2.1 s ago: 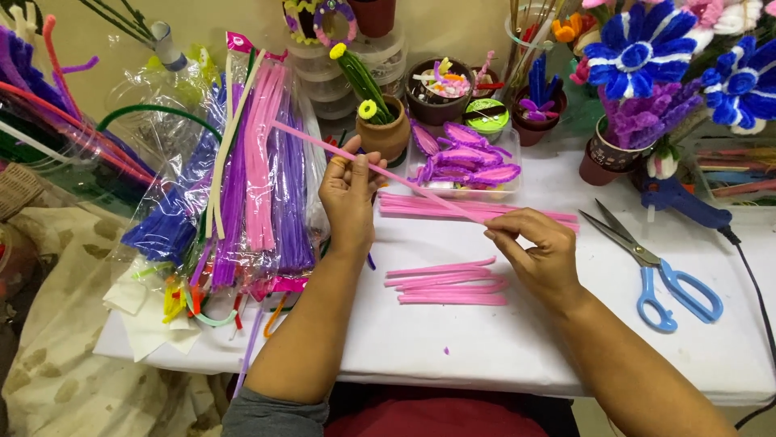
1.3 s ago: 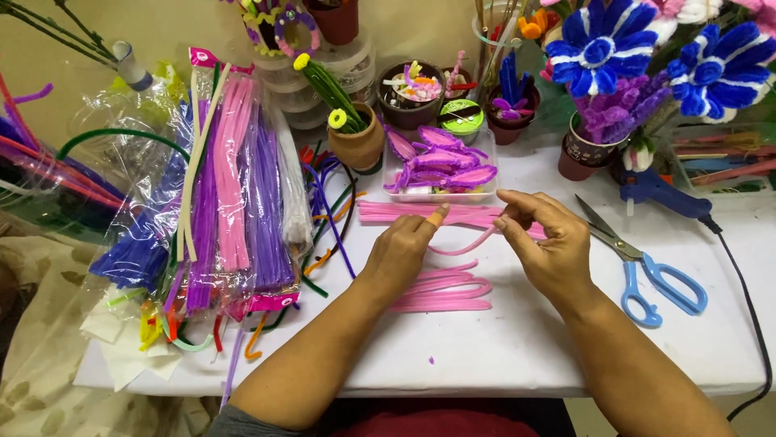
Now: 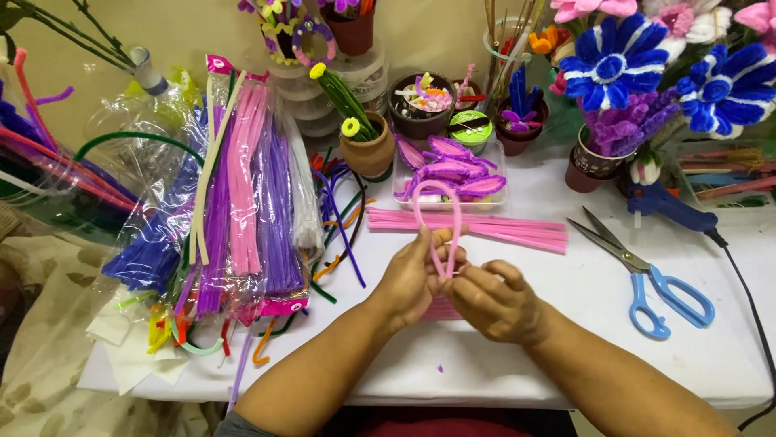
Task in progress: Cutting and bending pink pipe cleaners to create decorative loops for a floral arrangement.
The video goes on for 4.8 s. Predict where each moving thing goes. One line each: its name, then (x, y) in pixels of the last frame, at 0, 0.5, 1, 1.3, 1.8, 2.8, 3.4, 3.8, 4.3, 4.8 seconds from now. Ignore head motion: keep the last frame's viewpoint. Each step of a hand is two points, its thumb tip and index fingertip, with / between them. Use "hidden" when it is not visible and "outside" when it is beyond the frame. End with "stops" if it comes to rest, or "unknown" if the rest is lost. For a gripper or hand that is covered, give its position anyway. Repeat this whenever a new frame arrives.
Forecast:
single pink pipe cleaner: (438, 218) (416, 250) (383, 210) (397, 203) (410, 210) (437, 229) (455, 241) (461, 246) (467, 251) (468, 272)
blue-handled scissors: (644, 269) (644, 269) (641, 268) (656, 288) (702, 323) (458, 300) (468, 287) (472, 287) (491, 293) (661, 308)
bundle of short pink pipe cleaners: (441, 310) (441, 310) (441, 310) (441, 310) (441, 310) (441, 310) (441, 310) (441, 310) (441, 310) (464, 297)
left hand: (420, 227)/(459, 231) (393, 206)/(434, 226) (355, 193)/(395, 214) (374, 197)/(409, 220) (393, 204)/(424, 225) (429, 231)/(443, 255) (446, 249)/(455, 266) (457, 258)/(463, 267) (461, 260)/(454, 279) (479, 308)/(450, 278)
right hand: (450, 282)/(450, 289) (430, 325)/(417, 317) (626, 299)/(657, 274) (668, 337)/(691, 309) (697, 356)/(700, 361) (507, 355)/(454, 352) (517, 336)/(461, 335) (527, 335)/(464, 335) (544, 324)/(486, 317) (656, 351)/(672, 342)

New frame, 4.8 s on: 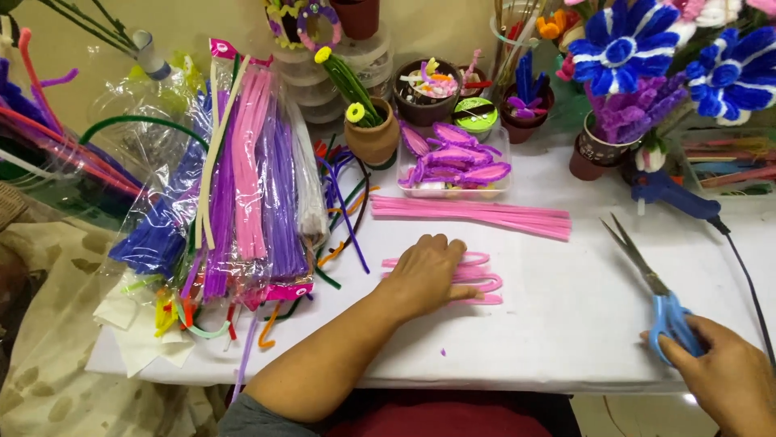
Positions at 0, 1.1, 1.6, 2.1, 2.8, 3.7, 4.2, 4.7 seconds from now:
blue-handled scissors: (661, 294) (666, 265) stops
bundle of long pink pipe cleaners: (470, 214) (468, 214) (502, 226) (470, 224) (161, 135) (198, 156) (198, 170) (198, 172)
bundle of short pink pipe cleaners: (467, 282) (448, 267) stops
left hand: (481, 294)/(452, 264) (454, 276)/(458, 264) (479, 273)/(475, 245) (522, 286)/(514, 237) (181, 130)/(182, 120) (249, 245)/(208, 214) (218, 294)/(200, 267) (243, 287)/(205, 274)
right hand: (655, 337)/(671, 328) (512, 227)/(512, 213) (534, 239)/(538, 235) (533, 293)/(529, 280) (453, 323)/(443, 301) (452, 326)/(444, 314) (449, 326)/(442, 312) (408, 334)/(398, 309)

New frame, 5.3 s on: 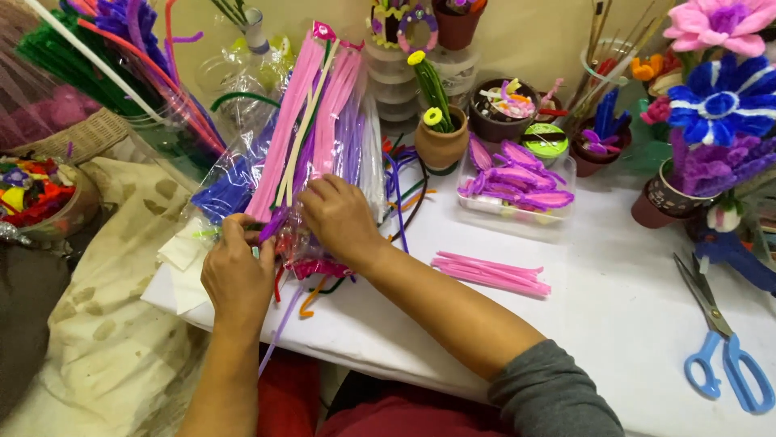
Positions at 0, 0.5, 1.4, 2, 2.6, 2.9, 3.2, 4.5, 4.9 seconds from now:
plastic packet of purple pipe cleaners: (303, 158) (304, 157) (330, 157) stops
left hand: (273, 243)/(252, 224) (281, 236)/(254, 219) (319, 230)/(309, 218) (321, 232)/(308, 219) (320, 223)/(306, 211) (323, 221)/(308, 209) (323, 219)/(307, 208) (324, 236)/(313, 223) (325, 234)/(316, 218)
right hand: (301, 206)/(299, 199) (299, 202)/(309, 217) (323, 213)/(324, 215) (334, 214)/(333, 215) (328, 220)/(327, 223) (327, 220)/(329, 218) (336, 210)/(339, 210) (342, 214)/(336, 222) (329, 224)/(327, 226)

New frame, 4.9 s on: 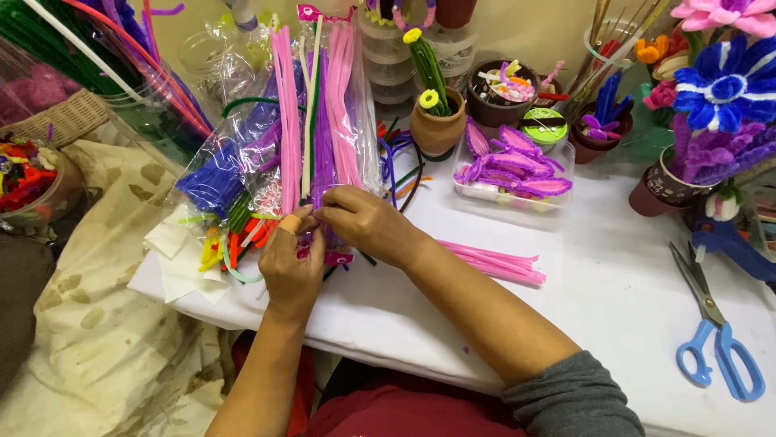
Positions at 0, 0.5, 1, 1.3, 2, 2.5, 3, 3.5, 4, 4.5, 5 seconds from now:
left hand: (319, 223)/(310, 207) (314, 223)/(300, 203) (318, 219)/(300, 202) (317, 219)/(304, 206) (308, 219)/(293, 203) (309, 221)/(302, 210) (316, 222)/(308, 214) (316, 226)/(305, 214) (320, 227)/(306, 214) (323, 234)/(318, 220) (332, 233)/(321, 230)
right hand: (323, 213)/(321, 215) (323, 214)/(317, 214) (326, 209)/(323, 209) (332, 208)/(328, 211) (332, 213)/(321, 222) (322, 219)/(323, 217) (337, 201)/(322, 206) (325, 225)/(321, 226) stops

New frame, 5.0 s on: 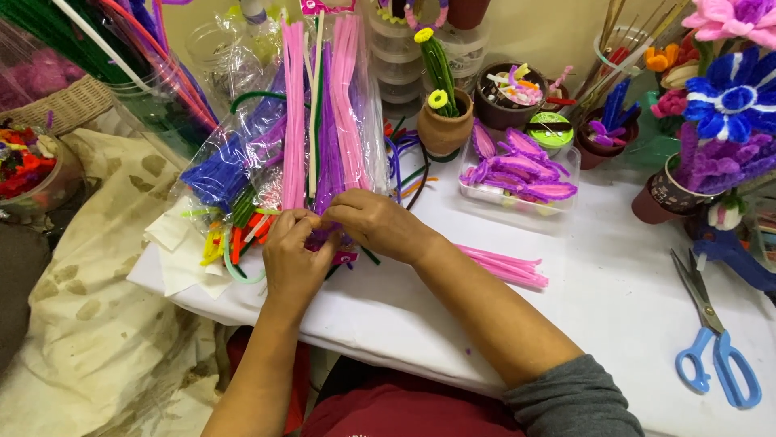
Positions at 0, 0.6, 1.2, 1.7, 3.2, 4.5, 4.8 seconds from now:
left hand: (337, 230)/(326, 227) (330, 220)/(324, 226) (367, 225)/(354, 210) (362, 223)/(353, 179) (439, 249)/(438, 230) (532, 199)/(525, 202) (634, 54)/(632, 64)
right hand: (332, 216)/(325, 218) (335, 212)/(329, 213) (331, 198)/(329, 203) (326, 206)/(328, 214) (632, 257)/(632, 252) (530, 242)/(527, 240) (544, 243)/(536, 222)

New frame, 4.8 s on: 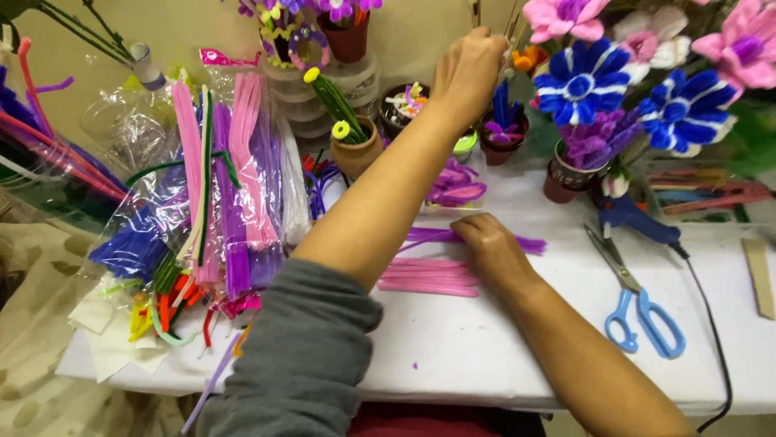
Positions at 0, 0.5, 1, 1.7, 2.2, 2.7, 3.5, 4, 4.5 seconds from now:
single purple pipe cleaner: hidden hidden (480, 231) (484, 233) (487, 232) (485, 229) (507, 182) (440, 202) (441, 244)
thin green floral wire: hidden hidden hidden hidden hidden (485, 42) (428, 178) (380, 178) (397, 196)
left hand: (493, 60)/(494, 70) (490, 51)/(494, 58) (486, 14)/(483, 26) (506, 58)/(502, 49) (503, 53)/(505, 56) (489, 4)/(489, 5) (345, 147)/(309, 118) (381, 174)/(361, 150) (382, 183)/(375, 168)
right hand: (466, 241)/(454, 223) (469, 240)/(454, 236) (466, 228)/(460, 219) (470, 234)/(460, 229) (471, 234)/(461, 230) (479, 229)/(468, 219) (498, 197)/(500, 188) (454, 213)/(445, 209) (450, 224)/(444, 223)

